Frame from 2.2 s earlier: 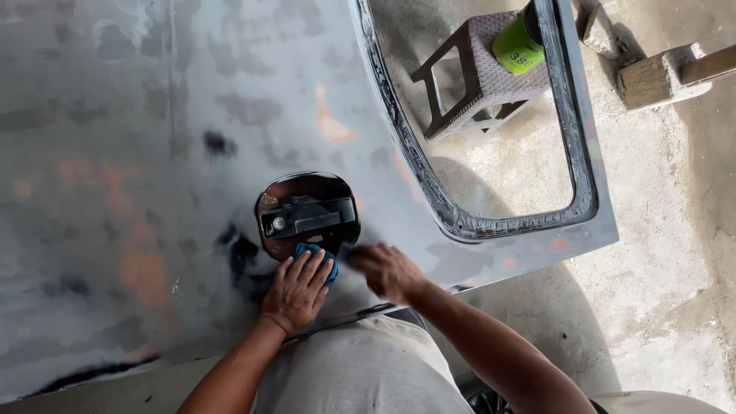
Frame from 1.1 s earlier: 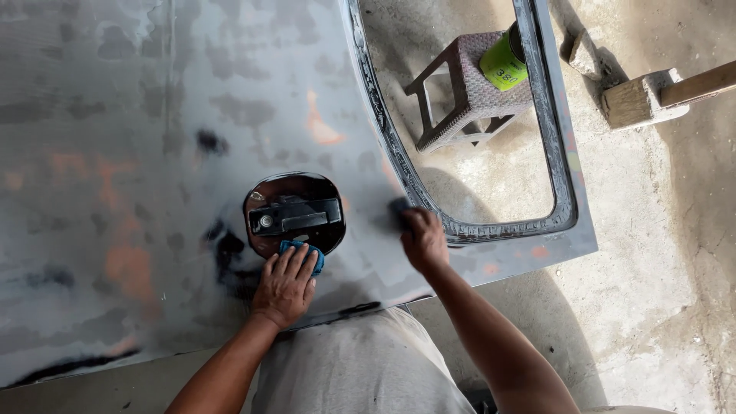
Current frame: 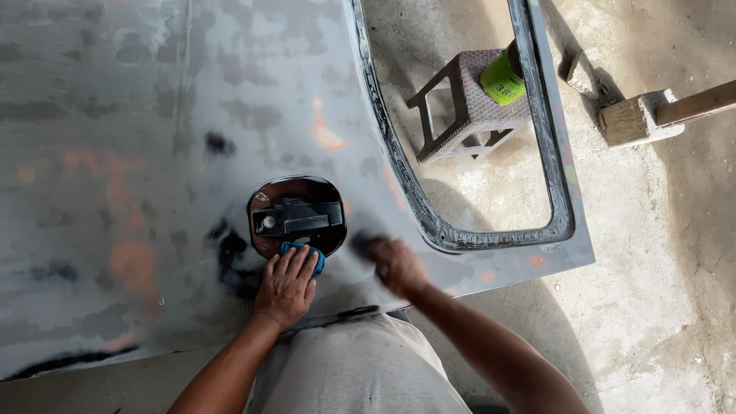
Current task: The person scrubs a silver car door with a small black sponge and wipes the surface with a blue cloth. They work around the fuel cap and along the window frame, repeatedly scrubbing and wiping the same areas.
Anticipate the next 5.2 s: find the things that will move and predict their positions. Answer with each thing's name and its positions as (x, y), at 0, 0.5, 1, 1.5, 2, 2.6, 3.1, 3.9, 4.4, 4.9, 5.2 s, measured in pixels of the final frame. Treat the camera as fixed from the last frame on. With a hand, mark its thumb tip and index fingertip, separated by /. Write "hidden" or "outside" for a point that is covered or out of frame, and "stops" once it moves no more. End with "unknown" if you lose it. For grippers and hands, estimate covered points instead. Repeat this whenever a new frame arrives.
small black sanding sponge: (365, 244) (358, 218) (389, 208) (390, 200) (402, 206) (402, 207) (349, 224) (323, 281) (312, 281) (400, 223) (316, 278)
blue cloth: (304, 256) (302, 257) (301, 258) (301, 260) (301, 261) (315, 238) (240, 259) (252, 266) (263, 286) stops
left hand: (313, 281)/(315, 253) (312, 281)/(314, 252) (311, 282)/(313, 254) (312, 283)/(312, 254) (312, 284)/(312, 256) (341, 253)/(326, 228) (271, 278)/(257, 248) (273, 291)/(266, 260) (294, 301)/(274, 272) (296, 307)/(277, 279) (282, 314)/(277, 284)
right hand: (381, 263)/(365, 246) (372, 236)/(364, 220) (398, 230)/(395, 207) (398, 222)/(392, 201) (405, 230)/(402, 210) (409, 230)/(405, 209) (363, 251)/(352, 229) (341, 301)/(330, 286) (329, 293)/(319, 282) (401, 240)/(402, 224) (338, 291)/(321, 278)

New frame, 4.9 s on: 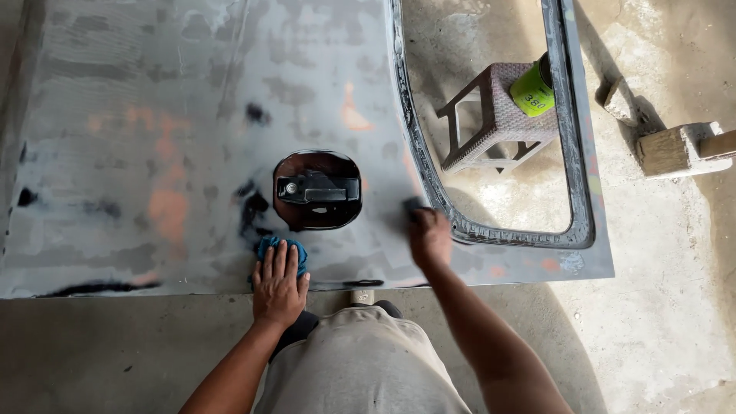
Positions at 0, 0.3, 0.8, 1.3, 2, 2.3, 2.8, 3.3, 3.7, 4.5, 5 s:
small black sanding sponge: (414, 209) (328, 250) (306, 269) (341, 264) (325, 272) (456, 243) (434, 234) (335, 226) (316, 245) (326, 262) (338, 249)
blue cloth: (281, 253) (280, 254) (270, 252) (269, 251) (268, 249) (266, 250) (342, 249) (333, 269) (325, 275) (394, 238) (429, 232)
left hand: (307, 274)/(293, 246) (294, 279)/(292, 251) (285, 274)/(284, 247) (283, 275)/(282, 247) (283, 271)/(281, 244) (283, 272)/(280, 244) (354, 282)/(360, 255) (309, 278)/(309, 254) (305, 270)/(309, 243) (310, 287)/(318, 263) (321, 274)/(334, 262)
right hand: (413, 226)/(416, 211) (348, 265)/(334, 252) (323, 287)/(313, 270) (357, 279)/(359, 258) (339, 292)/(332, 276) (445, 255)/(453, 246) (428, 247)/(435, 232) (350, 241)/(340, 228) (314, 286)/(312, 257) (378, 249)/(386, 223) (414, 236)/(431, 216)

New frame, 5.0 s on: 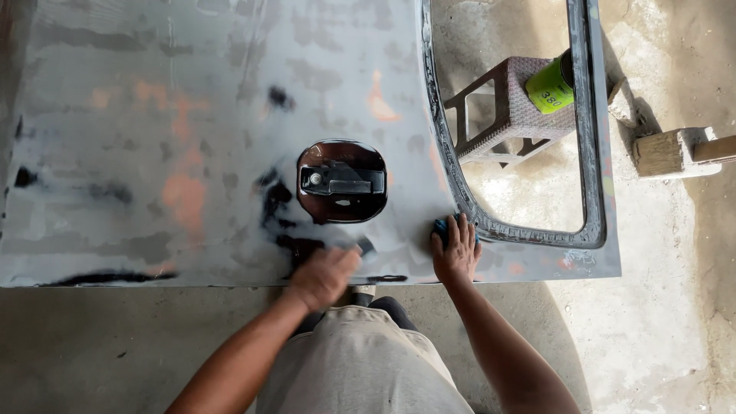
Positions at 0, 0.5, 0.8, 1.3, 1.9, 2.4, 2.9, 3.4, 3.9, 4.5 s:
small black sanding sponge: (362, 248) (327, 215) (379, 270) (363, 258) (258, 221) (226, 219) (243, 220) (296, 207) (305, 183) (270, 118)
blue cloth: (451, 232) (450, 232) (451, 234) (450, 232) (427, 231) (382, 239) (353, 246) (323, 244) (374, 170) (383, 120)
left hand: (344, 273)/(358, 261) (327, 255)/(336, 234) (356, 286)/(371, 278) (345, 279)/(357, 264) (259, 254)/(258, 229) (227, 251)/(224, 226) (238, 253)/(241, 230) (287, 243)/(297, 220) (292, 211)/(299, 190) (270, 150)/(263, 127)
right hand: (436, 235)/(453, 216) (434, 237)/(451, 217) (435, 237)/(452, 217) (436, 236)/(454, 217) (409, 233)/(431, 215) (364, 244)/(386, 222) (331, 266)/(346, 232) (317, 263)/(318, 234) (363, 177)/(374, 153) (369, 131)/(390, 104)

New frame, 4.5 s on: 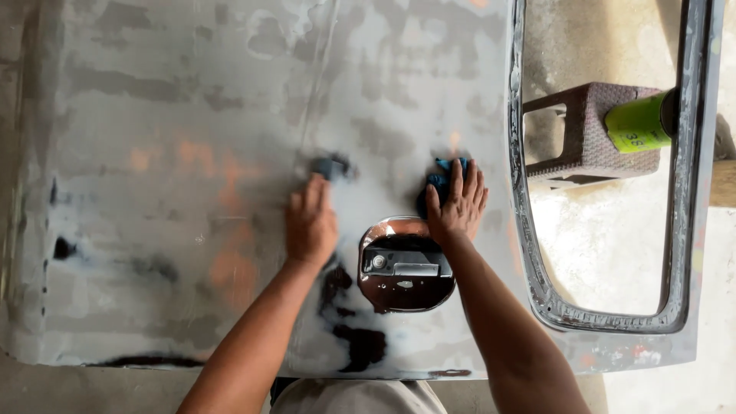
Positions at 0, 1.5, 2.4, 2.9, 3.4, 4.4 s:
small black sanding sponge: (322, 171) (321, 102) (326, 96) (323, 81) (335, 119) (412, 148)
blue cloth: (449, 178) (460, 165) stops
left hand: (320, 208)/(314, 182) (342, 142)/(334, 113) (350, 136)/(343, 106) (337, 118)/(328, 89) (342, 152)/(342, 132) (393, 173)/(403, 151)
right hand: (430, 189)/(459, 160) (445, 174)/(468, 148) stops

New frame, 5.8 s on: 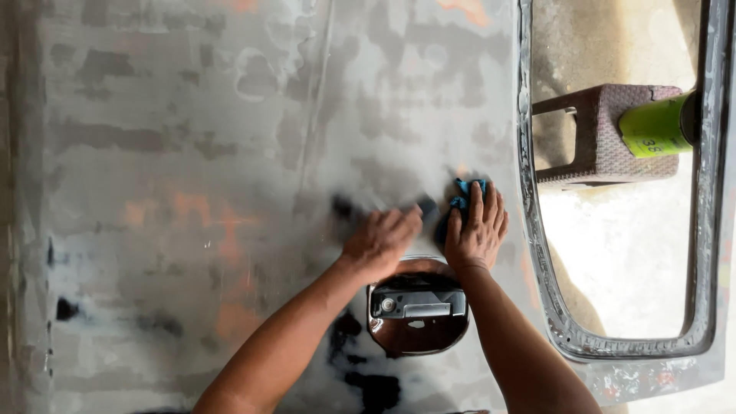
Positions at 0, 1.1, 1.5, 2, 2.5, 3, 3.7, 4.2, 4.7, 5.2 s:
small black sanding sponge: (422, 209) (327, 124) (362, 144) (336, 134) (308, 125) (304, 153) (392, 185) (352, 126) (321, 111) (357, 185)
left hand: (389, 220)/(403, 196) (356, 170)/(349, 141) (354, 179)/(359, 154) (341, 173)/(337, 144) (333, 166)/(330, 137) (326, 194)/(319, 165) (369, 212)/(384, 192) (356, 166)/(352, 136) (334, 144)/(324, 119) (346, 220)/(352, 193)

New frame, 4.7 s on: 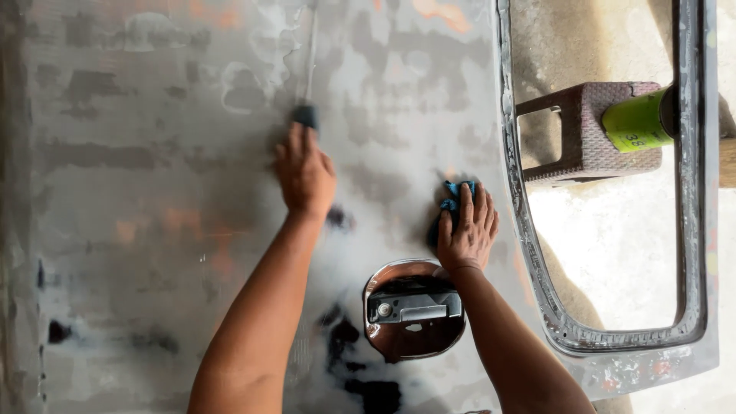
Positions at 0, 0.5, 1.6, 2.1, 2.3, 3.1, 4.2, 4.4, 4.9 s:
small black sanding sponge: (305, 120) (345, 191) (298, 267) (389, 220) (360, 196) (347, 183) (387, 187) (366, 165) (363, 187)
blue cloth: (459, 200) (462, 201) (455, 208) (476, 214) (477, 213) (478, 208) stops
left hand: (319, 152)/(308, 127) (336, 226)/(340, 200) (295, 305)/(295, 277) (369, 244)/(383, 227) (361, 231)/(360, 205) (340, 209)/(338, 190) (373, 212)/(377, 200) (364, 192)/(361, 174) (364, 205)/(361, 185)
right hand: (445, 213)/(466, 184) (448, 214)/(469, 186) (441, 221)/(460, 198) (434, 225)/(473, 197) stops

